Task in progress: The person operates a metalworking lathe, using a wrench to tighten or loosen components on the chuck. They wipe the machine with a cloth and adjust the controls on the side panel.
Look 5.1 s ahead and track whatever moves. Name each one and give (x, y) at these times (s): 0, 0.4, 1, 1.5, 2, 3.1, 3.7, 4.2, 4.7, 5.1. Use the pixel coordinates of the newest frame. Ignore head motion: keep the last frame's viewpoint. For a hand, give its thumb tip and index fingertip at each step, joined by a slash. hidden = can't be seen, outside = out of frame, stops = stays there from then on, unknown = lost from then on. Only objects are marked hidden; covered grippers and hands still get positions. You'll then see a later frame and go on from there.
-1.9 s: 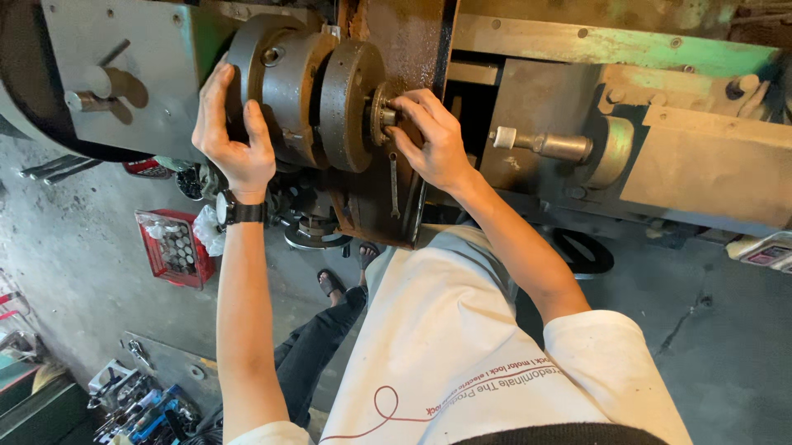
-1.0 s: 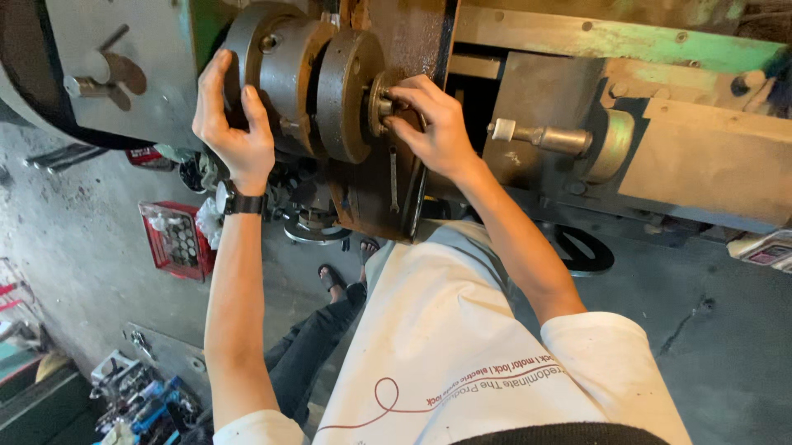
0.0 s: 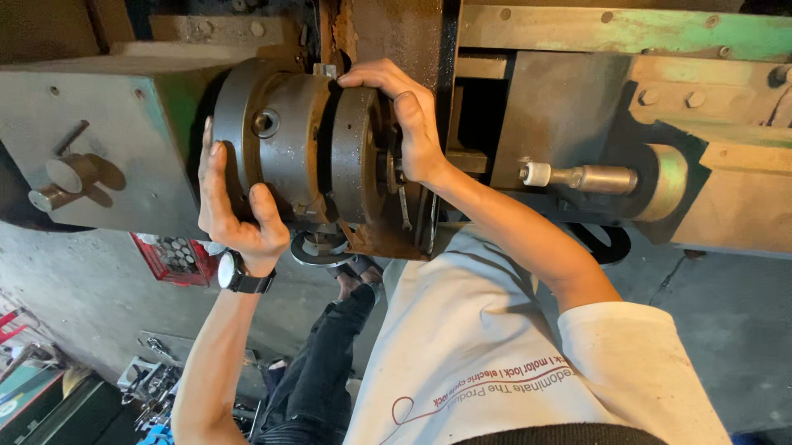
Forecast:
round lathe chuck: (301, 146) (294, 148) (305, 143) (292, 175) (306, 201) (250, 178) (322, 93) (320, 102) (317, 95) (317, 95)
long bent hex wrench: hidden hidden hidden (430, 184) (430, 184) (383, 285) (383, 230) (380, 221) (371, 214) (384, 213)
left hand: (255, 187)/(218, 147) (252, 188)/(219, 146) (272, 212)/(214, 184) (254, 194)/(204, 178) (262, 183)/(217, 158) (337, 180)/(331, 180) (430, 123)/(451, 81) (427, 139)/(437, 94) (431, 139)/(437, 92) (440, 139)/(443, 92)
right hand: (411, 99)/(343, 89) (409, 84)/(349, 79) (397, 77)/(362, 79) (458, 135)/(455, 121) (416, 260)/(442, 232) (392, 319)/(374, 301) (382, 266)/(367, 250) (385, 253)/(372, 237) (366, 245)/(356, 233) (367, 238)/(357, 228)

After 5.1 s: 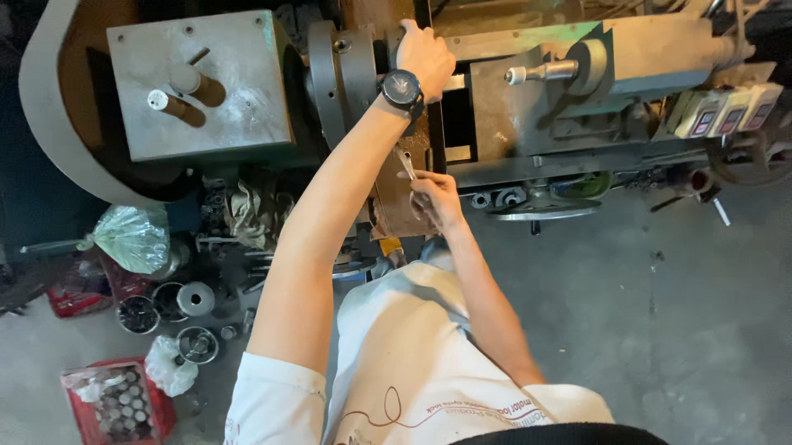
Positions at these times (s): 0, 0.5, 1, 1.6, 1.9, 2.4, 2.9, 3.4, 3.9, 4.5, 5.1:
small steel gear with shaft: hidden hidden hidden hidden (461, 47) (474, 218) (472, 205) (471, 191) (435, 106) (421, 86) (425, 80)
round lathe chuck: (355, 72) (355, 74) (357, 76) (352, 118) (352, 118) (352, 118) (352, 118) (352, 118) (344, 94) stops
long bent hex wrench: (410, 171) (398, 173) (421, 199) (436, 163) stops
left hand: (444, 91)/(439, 62) (452, 95)/(435, 67) (448, 100)/(443, 65) (468, 60)/(445, 46) (486, 51)/(485, 54) (493, 220)/(479, 193) (486, 204)/(474, 185) (499, 177)/(476, 144) (331, 72)/(307, 43) stops
right hand: (402, 185)/(392, 178) (395, 186)/(384, 179) (435, 223)/(424, 221) (442, 202)/(446, 175) (479, 180)/(477, 167) (479, 217)/(472, 208) (484, 204)/(475, 190) (482, 188)/(477, 176) (445, 110)/(445, 97) (429, 88)/(429, 71) (432, 81)/(431, 66)

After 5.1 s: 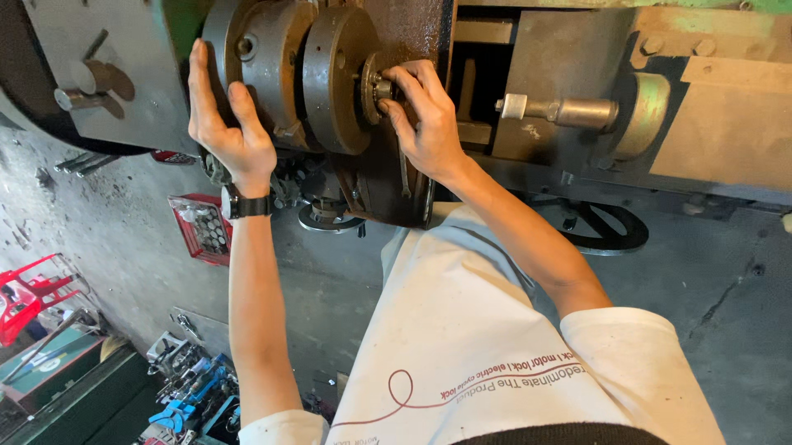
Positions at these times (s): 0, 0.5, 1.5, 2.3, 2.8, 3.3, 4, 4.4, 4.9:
round lathe chuck: (288, 74) (293, 73) (294, 73) (288, 77) (303, 123) (285, 107) (256, 83) (325, 38) (316, 43)
long bent hex wrench: (437, 142) (437, 142) (437, 142) (437, 142) (437, 142) (438, 158) (361, 218) (375, 178) (372, 174)
left hand: (230, 85)/(200, 51) (235, 90)/(203, 48) (243, 92)/(207, 50) (237, 88)/(199, 54) (244, 97)/(215, 80) unknown
right hand: (385, 96)/(388, 73) (423, 31)/(396, 28) outside/(361, 4) (437, 54)/(442, 43) (422, 231)/(445, 205) (432, 201)/(437, 200) (366, 260)/(343, 248) (364, 210)/(355, 187) (368, 205)/(357, 188)

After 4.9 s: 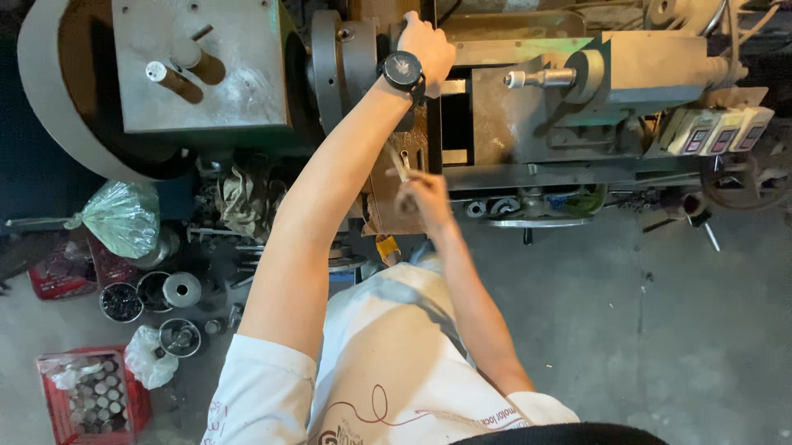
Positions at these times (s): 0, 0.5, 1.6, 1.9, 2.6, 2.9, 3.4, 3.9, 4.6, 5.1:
round lathe chuck: (356, 64) (356, 63) (350, 66) (350, 65) (351, 64) (354, 60) (366, 78) stops
long bent hex wrench: (401, 168) (394, 172) (387, 168) (384, 166) (381, 166) (407, 187) (434, 172) (427, 164) (439, 166) (439, 166)
dirty olive rag: (245, 201) (245, 201) (245, 201) (245, 201) (245, 201) (245, 201) (245, 201) (245, 201) (236, 213) (280, 227)
left hand: (435, 85)/(440, 53) (434, 83)/(436, 59) (447, 92)/(431, 64) (447, 91)/(431, 62) (451, 83)/(432, 62) (443, 92)/(432, 63) (469, 59)/(454, 42) (277, 62)/(252, 58) (255, 255)/(235, 255) (288, 261)/(271, 247)
right hand: (410, 184)/(397, 173) (396, 186)/(386, 172) (383, 180)/(373, 168) (383, 180)/(372, 170) (379, 176)/(370, 172) (417, 205)/(404, 204) (437, 203)/(435, 188) (423, 184)/(422, 167) (232, 214)/(207, 179) (241, 261)/(240, 190)

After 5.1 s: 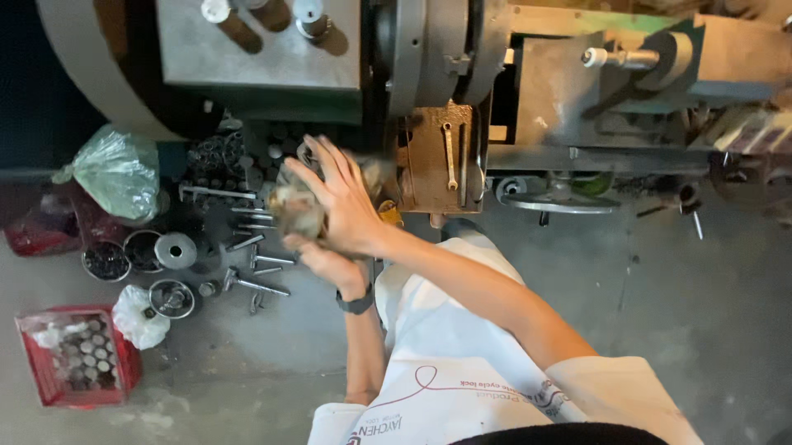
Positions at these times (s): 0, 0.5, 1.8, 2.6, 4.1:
dirty olive rag: (316, 198) (310, 284) (330, 159) stops
left hand: (318, 233)/(299, 218) (315, 287)/(300, 280) (388, 201)/(380, 202) (429, 304)/(432, 308) (551, 228)/(550, 225)
right hand: (291, 238)/(289, 156) (310, 262)/(308, 260) (721, 145)/(783, 131) (694, 118)/(713, 115) (530, 202)/(527, 199)

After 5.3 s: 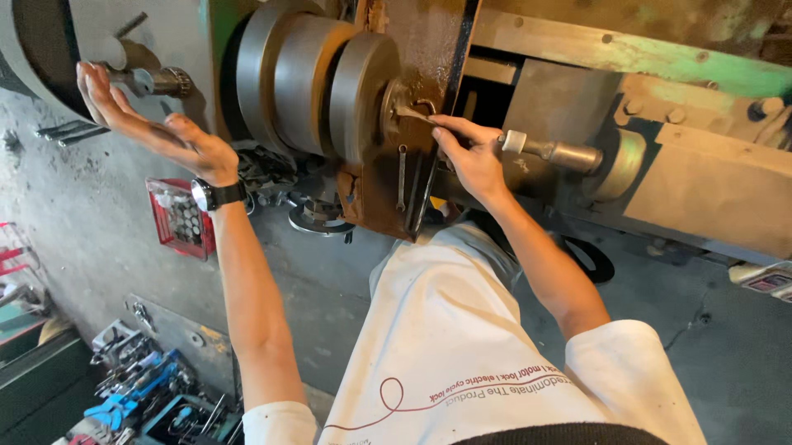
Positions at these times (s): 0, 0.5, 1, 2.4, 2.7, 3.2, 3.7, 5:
gray sandpaper strip: (416, 115) (405, 123) (406, 130) (406, 132) (406, 134) (406, 133) (404, 128) (409, 135)
left hand: (170, 126)/(95, 92) (173, 124)/(100, 76) (169, 132)/(105, 83) (161, 130)/(107, 83) (162, 120)/(106, 75) (167, 118)/(108, 76) (168, 115)/(111, 71) (170, 95)/(103, 71)
right hand: (437, 131)/(431, 123) (414, 135)/(401, 114) (419, 142)/(393, 115) (417, 146)/(390, 122) (417, 146)/(393, 123) (418, 148)/(392, 123) (410, 142)/(382, 126) (413, 146)/(393, 123)

